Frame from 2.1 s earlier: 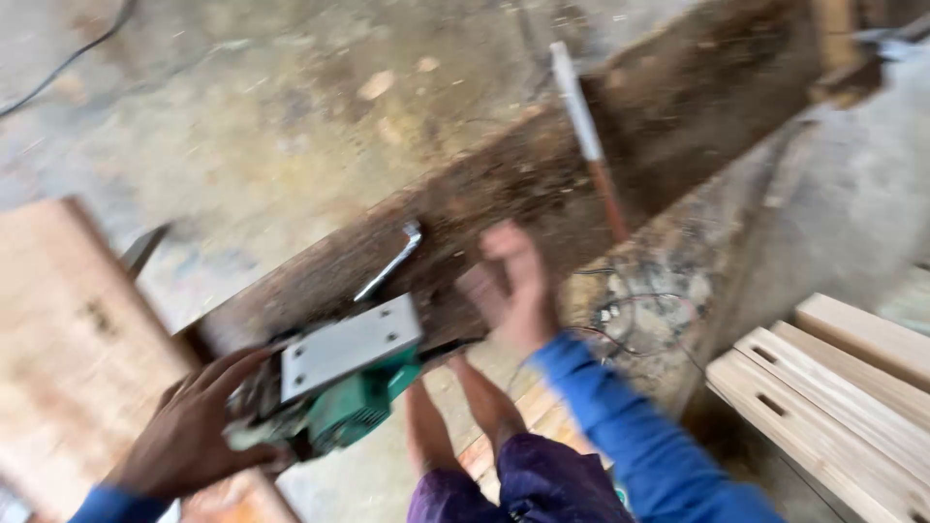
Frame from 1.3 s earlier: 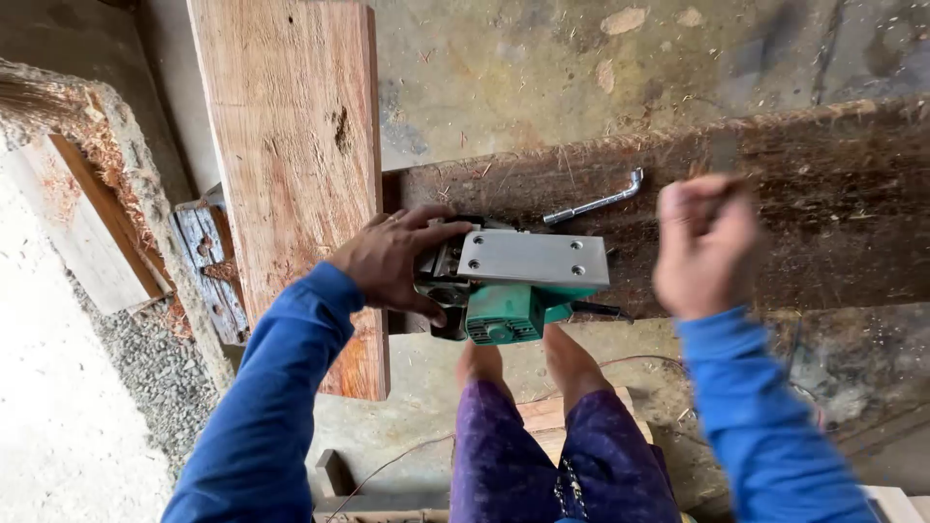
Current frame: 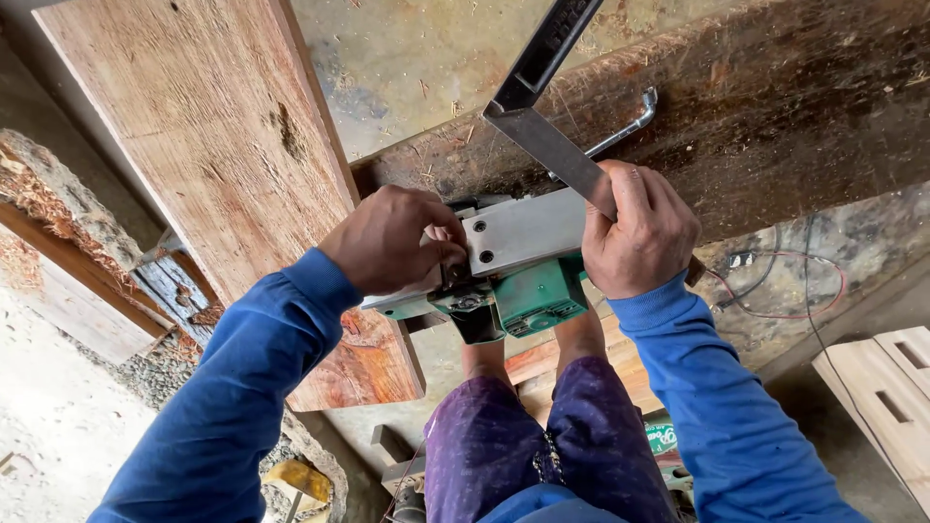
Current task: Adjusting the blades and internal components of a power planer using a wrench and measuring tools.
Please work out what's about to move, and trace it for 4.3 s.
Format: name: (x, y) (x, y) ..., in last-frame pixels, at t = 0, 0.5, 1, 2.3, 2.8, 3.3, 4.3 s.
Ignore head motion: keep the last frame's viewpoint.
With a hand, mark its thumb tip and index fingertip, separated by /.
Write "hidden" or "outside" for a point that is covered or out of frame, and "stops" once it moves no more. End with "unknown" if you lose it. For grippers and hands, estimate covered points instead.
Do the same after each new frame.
try square with black handle and rusty blade: (567, 160) (567, 154) (565, 154) (490, 166) (494, 166) (543, 159) (553, 146)
green electric planer: (509, 261) (504, 258) (507, 260) (455, 265) (457, 269) (498, 264) (506, 252)
left hand: (453, 255)/(463, 245) (445, 242)/(454, 242) (453, 241)/(455, 236) (367, 253)/(376, 239) (373, 256)/(378, 245) (418, 241)/(426, 240) (438, 231)/(443, 233)
right hand: (597, 181)/(603, 169) (588, 184)/(602, 165) (588, 190)/(604, 163) (529, 213)/(553, 181) (535, 209)/(556, 182) (584, 198)/(592, 175) (593, 179)/(604, 146)

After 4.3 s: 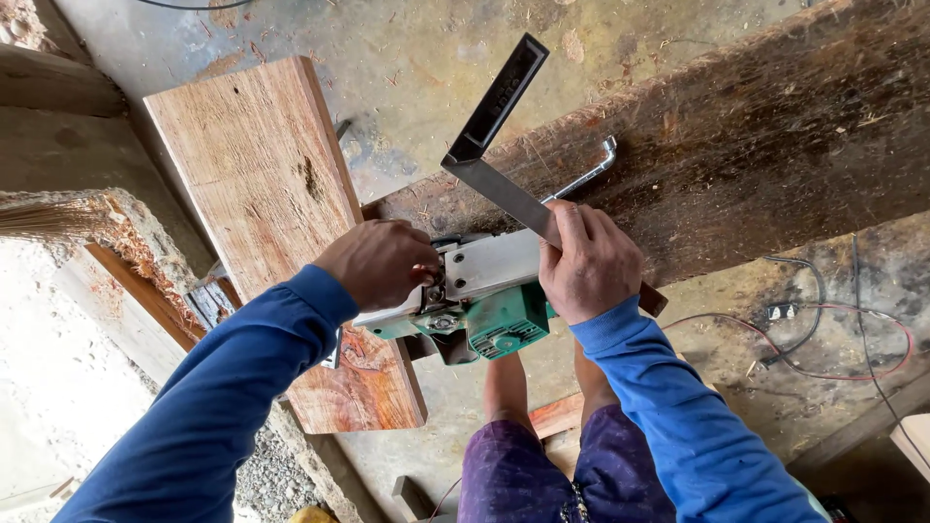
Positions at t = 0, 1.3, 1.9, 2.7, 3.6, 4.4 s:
try square with black handle and rusty blade: (517, 203) (518, 203) (493, 211) (479, 240) (476, 240) (467, 256)
left hand: (425, 272)/(432, 275) (429, 305)/(436, 248) (425, 352)/(419, 244) (425, 316)/(418, 255) (430, 311)/(421, 256) (430, 309)/(420, 265)
right hand: (550, 229)/(553, 203) (521, 231)/(549, 211) (495, 215)/(498, 199) (471, 244)/(461, 235) (475, 240)/(456, 234) (463, 260)/(448, 254)

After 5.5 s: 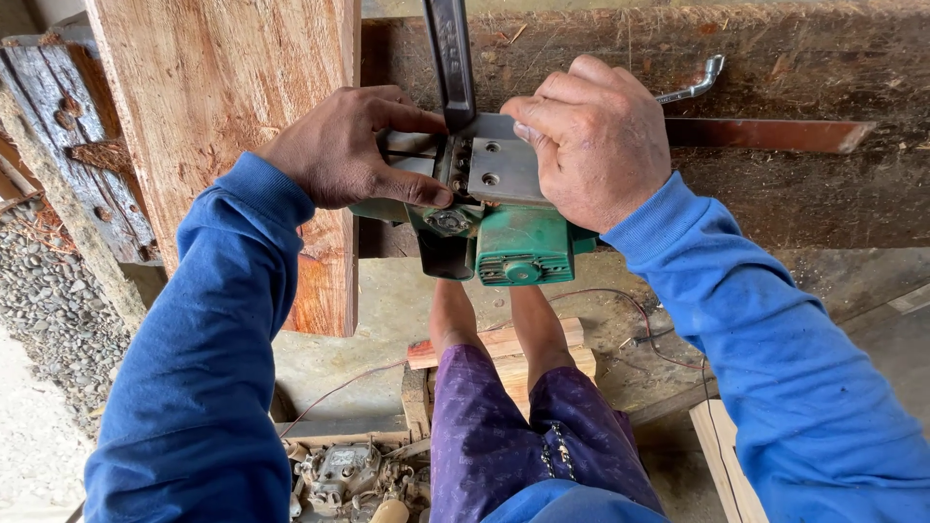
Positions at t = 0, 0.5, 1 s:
try square with black handle and rusty blade: (530, 128) (532, 138) (529, 148)
right hand: (527, 128)/(509, 112) (526, 133)/(517, 124) (524, 147)/(512, 136)

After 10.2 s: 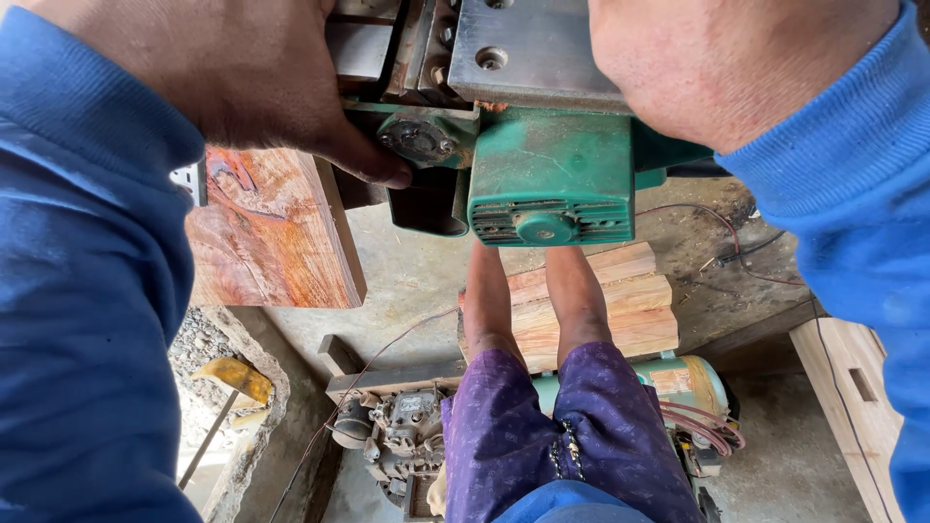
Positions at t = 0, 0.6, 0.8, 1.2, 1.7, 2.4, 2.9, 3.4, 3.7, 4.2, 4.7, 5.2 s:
try square with black handle and rusty blade: hidden (514, 7) (517, 1) outside outside outside outside outside outside outside outside (481, 10)
green electric planer: (516, 116) (511, 136) (511, 134) (511, 131) (525, 141) (494, 153) (515, 137) (511, 139) (520, 143) (529, 139) (506, 138) (486, 150)
left hand: (392, 184)/(368, 29) (381, 203)/(442, 4) unknown

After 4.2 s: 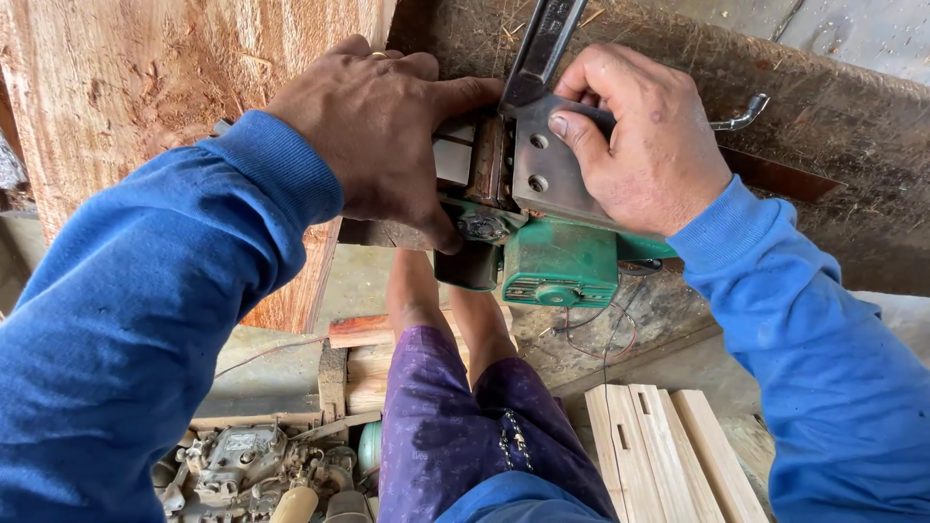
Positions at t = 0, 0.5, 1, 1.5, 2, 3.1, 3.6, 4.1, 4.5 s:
try square with black handle and rusty blade: (581, 115) (575, 106) (560, 119) (553, 123) (559, 119) (620, 111) (653, 169) (662, 185) (652, 176)
green electric planer: (545, 211) (532, 205) (522, 212) (520, 211) (521, 213) (513, 213) (517, 220) (521, 244) (520, 238)
left hand: (452, 259)/(490, 82) (447, 256)/(485, 83) (441, 230)/(469, 110) (445, 209)/(463, 114) (449, 207)/(465, 110) (433, 269)/(482, 77) (445, 272)/(467, 86) (439, 290)/(464, 99) (428, 292)/(476, 103)
right hand: (557, 121)/(572, 101) (564, 110)/(568, 103) (551, 121)/(553, 114) (549, 123)/(552, 117) (555, 121)/(556, 113) (600, 111)/(606, 98) (627, 156)/(642, 151) (639, 169)/(656, 161) (633, 163)/(653, 144)

